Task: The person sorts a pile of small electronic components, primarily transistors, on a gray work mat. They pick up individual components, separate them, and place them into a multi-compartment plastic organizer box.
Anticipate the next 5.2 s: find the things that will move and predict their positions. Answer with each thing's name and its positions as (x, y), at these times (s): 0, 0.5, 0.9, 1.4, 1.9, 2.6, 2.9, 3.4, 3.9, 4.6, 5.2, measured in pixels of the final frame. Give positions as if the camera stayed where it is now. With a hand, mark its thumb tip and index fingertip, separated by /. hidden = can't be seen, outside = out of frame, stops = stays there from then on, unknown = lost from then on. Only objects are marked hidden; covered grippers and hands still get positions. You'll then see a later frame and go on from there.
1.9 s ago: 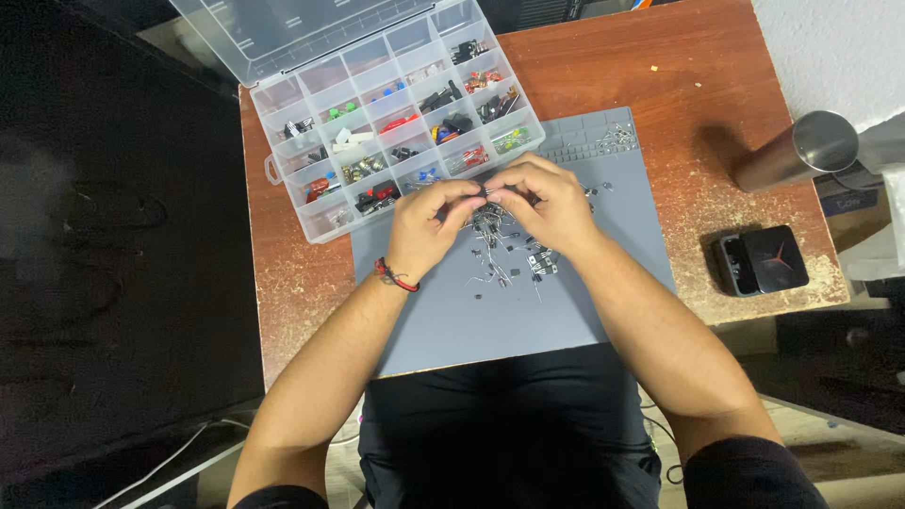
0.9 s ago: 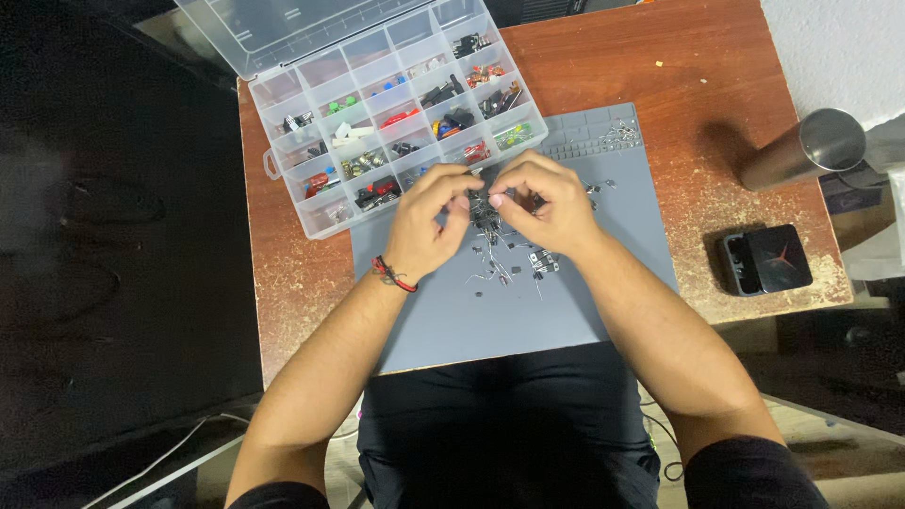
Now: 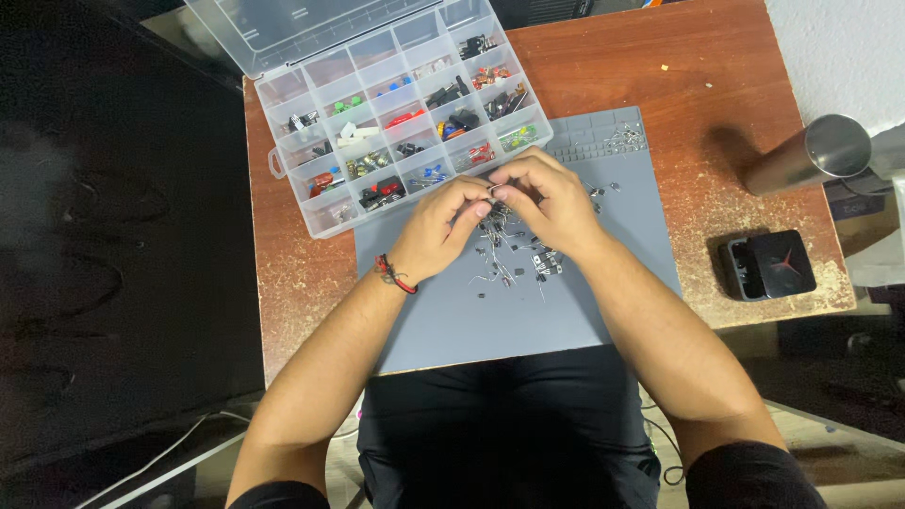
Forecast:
small black and silver electronic component: (492, 192) (406, 148) (290, 117) (290, 115) hidden hidden hidden hidden hidden hidden hidden
left hand: (487, 202)/(490, 199) (397, 155)/(398, 156) (291, 126)/(283, 117) (271, 132)/(276, 101) (295, 145)/(329, 134) (481, 222)/(480, 212) (473, 216)/(473, 207) (469, 215)/(474, 201) (472, 216)/(474, 204) (479, 220)/(483, 210) (471, 214)/(476, 211)
right hand: (498, 189)/(497, 181) (500, 184)/(500, 183) (498, 189)/(502, 191) (499, 188)/(506, 193) (500, 187)/(503, 189) (491, 197)/(497, 198) (487, 206)/(489, 207) (485, 210)/(484, 205) (485, 211)/(485, 206) (544, 184)/(550, 182) (551, 228)/(546, 229)

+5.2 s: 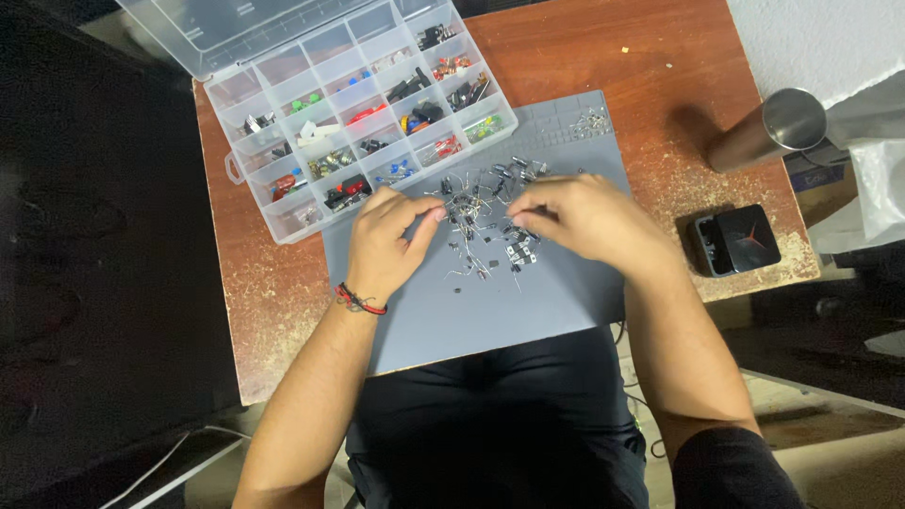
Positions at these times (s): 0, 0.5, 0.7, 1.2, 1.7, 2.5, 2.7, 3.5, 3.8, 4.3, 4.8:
left hand: (439, 209)/(443, 205) (442, 224)/(442, 223) (427, 299)/(418, 294) (392, 377)/(373, 331) (391, 375)/(376, 340) (385, 376)/(382, 357) (386, 375)/(384, 361) (388, 387)/(384, 363) (412, 329)/(409, 319) (499, 208)/(474, 222) (479, 198)/(474, 203)
right hand: (520, 218)/(515, 219) (581, 284)/(578, 274) (590, 307)/(597, 292) (580, 312)/(609, 267) (583, 306)/(610, 263) (586, 303)/(610, 263) (588, 301)/(609, 262) (589, 301)/(611, 264) (557, 264)/(556, 242) (522, 231)/(526, 224) (512, 222)/(513, 216)

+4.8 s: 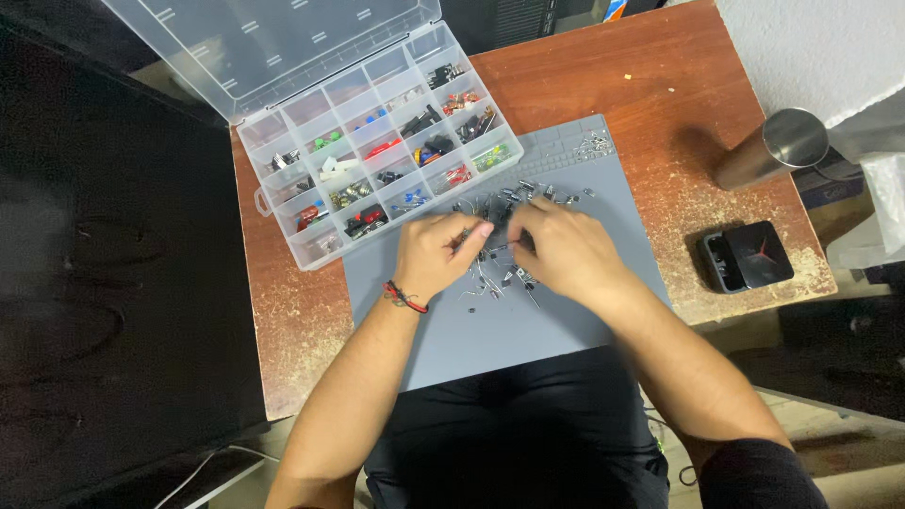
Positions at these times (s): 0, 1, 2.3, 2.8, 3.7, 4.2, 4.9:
small black and silver electronic component: hidden (466, 206) (473, 198) (474, 207) (474, 210) (472, 204) (275, 165)
left hand: (486, 226)/(482, 231) (455, 206)/(460, 203) (468, 204)/(472, 196) (465, 209)/(472, 196) (470, 215)/(475, 202) (462, 211)/(469, 200) (264, 185)/(266, 168)
right hand: (519, 248)/(520, 242) (472, 202)/(471, 198) (478, 202)/(478, 200) (478, 210)/(480, 209) (478, 210)/(482, 209) (480, 203)/(479, 202) (482, 195)/(478, 195)

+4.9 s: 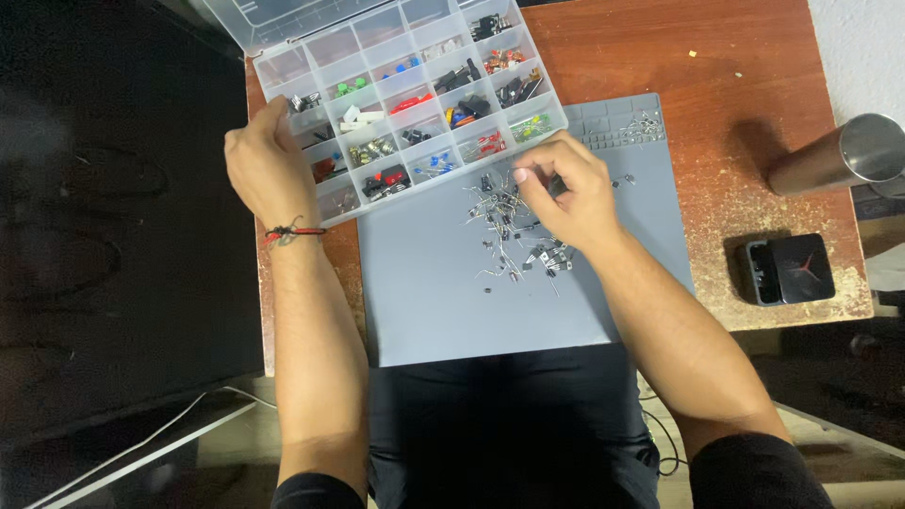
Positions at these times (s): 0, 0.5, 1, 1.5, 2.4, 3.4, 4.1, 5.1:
left hand: (279, 124)/(283, 105) (330, 141)/(363, 103) (488, 196)/(506, 181) (485, 199)/(503, 181) (545, 268)/(536, 248) (555, 261)/(554, 237) (571, 266)/(572, 256) (542, 278)/(534, 286)
right hand: (520, 167)/(517, 166) (538, 151)/(537, 151) (569, 135)/(567, 134) (607, 116)/(604, 120) (610, 117)/(607, 123) stops

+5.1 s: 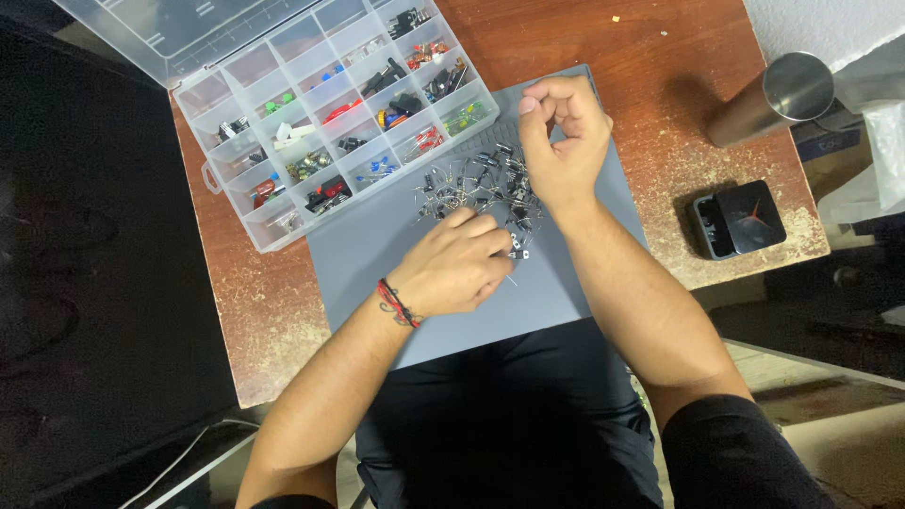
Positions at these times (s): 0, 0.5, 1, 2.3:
left hand: (494, 266)/(488, 275) (495, 269)/(489, 272) (497, 248)/(483, 271) (469, 247)/(450, 234)

